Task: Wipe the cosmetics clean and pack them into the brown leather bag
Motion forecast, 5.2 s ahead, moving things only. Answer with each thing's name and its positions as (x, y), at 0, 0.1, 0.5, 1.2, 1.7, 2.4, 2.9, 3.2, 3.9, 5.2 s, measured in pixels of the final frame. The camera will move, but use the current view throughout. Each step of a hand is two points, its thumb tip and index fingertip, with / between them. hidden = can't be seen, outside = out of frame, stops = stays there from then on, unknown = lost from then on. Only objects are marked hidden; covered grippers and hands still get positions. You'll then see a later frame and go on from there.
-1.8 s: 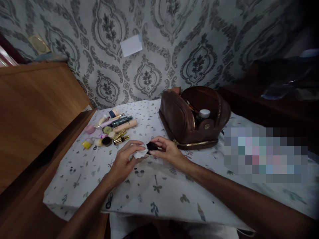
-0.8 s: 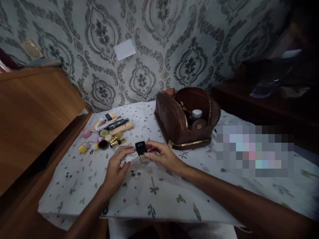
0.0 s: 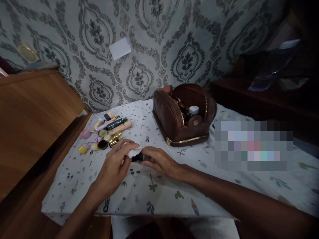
foundation bottle with black cap: (139, 157) (137, 158) (137, 158) (146, 149) (145, 147) (146, 150) (143, 150) (144, 151) (148, 148) (139, 162)
white wipe: (133, 153) (130, 152) (126, 156) (137, 152) (135, 159) (136, 154) (133, 155) (131, 162) (146, 169) (123, 158)
left hand: (127, 154)/(140, 147) (126, 153)/(136, 146) (127, 157)/(132, 150) (133, 154)/(141, 148) (131, 163)/(140, 155) (135, 156)/(141, 148) (135, 155)/(138, 150) (133, 162)/(136, 158) (136, 170)/(149, 163) (131, 155)/(132, 150)
right hand: (140, 162)/(138, 160) (140, 163)/(134, 157) (140, 161)/(137, 153) (140, 156)/(141, 145) (140, 153)/(143, 147) (140, 157)/(139, 142) (142, 156)/(140, 144) (141, 157)/(145, 146) (143, 147)/(149, 144) (138, 172)/(134, 155)

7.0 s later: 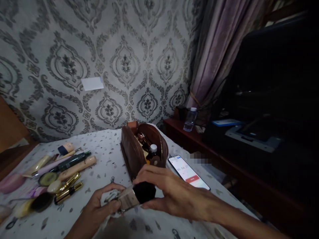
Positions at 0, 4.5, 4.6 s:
foundation bottle with black cap: (135, 196) (159, 150) (159, 150)
white wipe: (111, 197) (119, 194) (120, 173)
left hand: (121, 198)/(124, 190) (127, 186)/(130, 183) (131, 170)/(135, 167)
right hand: (141, 208)/(131, 190) (157, 155)/(158, 140) (159, 156)/(160, 141)

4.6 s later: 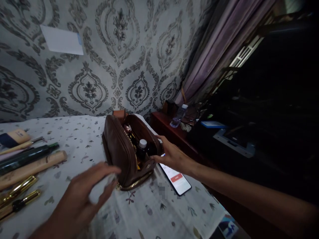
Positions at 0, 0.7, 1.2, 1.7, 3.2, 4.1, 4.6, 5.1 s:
white wipe: (101, 188) (152, 147) (131, 138) (90, 191) (38, 224) hidden hidden hidden
pink tube with silver cap: (12, 153) (12, 153) (12, 153) (12, 153) (12, 153) (12, 153) outside (9, 184)
left hand: (118, 182)/(123, 175) (153, 150)/(148, 146) (149, 138)/(144, 132) (104, 187)/(101, 184) (49, 214)/(55, 211) outside outside outside
right hand: (151, 156)/(152, 138) (157, 159)/(157, 148) (155, 152)/(159, 139) (148, 143)/(144, 123) (61, 198)/(59, 179) (69, 200)/(57, 209) (68, 199)/(56, 208) (74, 200)/(60, 210)

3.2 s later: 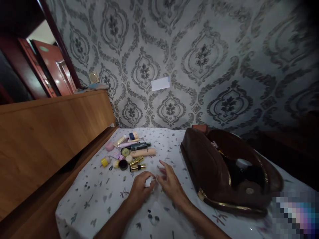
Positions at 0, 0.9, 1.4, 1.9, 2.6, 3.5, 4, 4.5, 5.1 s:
white wipe: (150, 181) hidden hidden hidden (135, 186) (146, 191) (169, 207) (139, 182) (168, 204)
pink tube with silver cap: (129, 143) (129, 143) (128, 143) (136, 156) (156, 191) (162, 196) (153, 188) (158, 192) (156, 192)
left hand: (155, 179)/(156, 180) (127, 144)/(126, 142) (125, 145)/(124, 143) (122, 149)/(120, 146) (142, 184)/(144, 171) (139, 191)/(151, 176) (157, 210)/(174, 197) (134, 185)/(142, 174) (156, 208)/(171, 192)
right hand: (159, 175)/(157, 163) (162, 180)/(156, 180) (162, 180)/(156, 180) (165, 183)/(158, 182) (164, 204)/(162, 187) (165, 204)/(162, 198) (169, 206)/(165, 175) (168, 204)/(170, 196) (170, 204)/(172, 202)

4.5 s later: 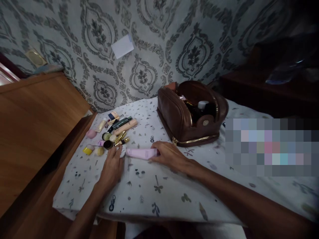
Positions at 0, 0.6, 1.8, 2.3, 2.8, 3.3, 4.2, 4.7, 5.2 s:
white wipe: (123, 152) (149, 158) (152, 174) (123, 165) (122, 164) (146, 162) (132, 157) (133, 158) (152, 161)
pink tube with silver cap: (141, 153) (138, 154) (133, 163) (140, 164) (139, 163) (143, 163) (141, 152) (142, 140) (130, 158)
left hand: (119, 157)/(124, 145) (140, 165)/(150, 149) (156, 185)/(159, 165) (120, 166)/(126, 154) (122, 165)/(127, 158) (149, 164)/(147, 162) (139, 151)/(134, 147) (134, 157)/(134, 151) (145, 167)/(151, 152)
right hand: (150, 159)/(152, 152) (152, 158)/(152, 156) (153, 170)/(141, 155) (151, 177)/(147, 163) (152, 166)/(150, 162) (149, 167)/(153, 168) (143, 155)/(151, 129) (142, 164)/(141, 151) (157, 158)/(149, 157)

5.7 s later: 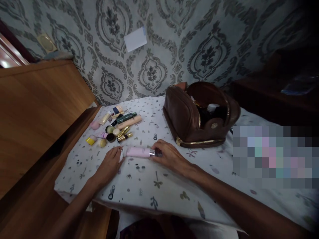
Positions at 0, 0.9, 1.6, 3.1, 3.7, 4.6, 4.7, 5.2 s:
white wipe: (123, 153) (127, 155) (148, 161) (151, 166) (123, 155) (141, 142) (137, 141) hidden
pink tube with silver cap: (140, 153) (140, 156) (140, 159) (138, 160) (137, 146) (159, 162) (154, 160) (156, 151)
left hand: (124, 157)/(126, 150) (132, 156)/(130, 151) (147, 163)/(146, 154) (146, 161)/(150, 147) (132, 154)/(134, 152) (145, 138)/(145, 141) (144, 135)/(142, 144) unknown
right hand: (152, 156)/(152, 153) (151, 157)/(150, 156) (152, 161)/(151, 159) (150, 151)/(156, 159) (148, 148)/(147, 149) (149, 161)/(154, 160) (150, 164)/(154, 161) (152, 157)/(151, 154)

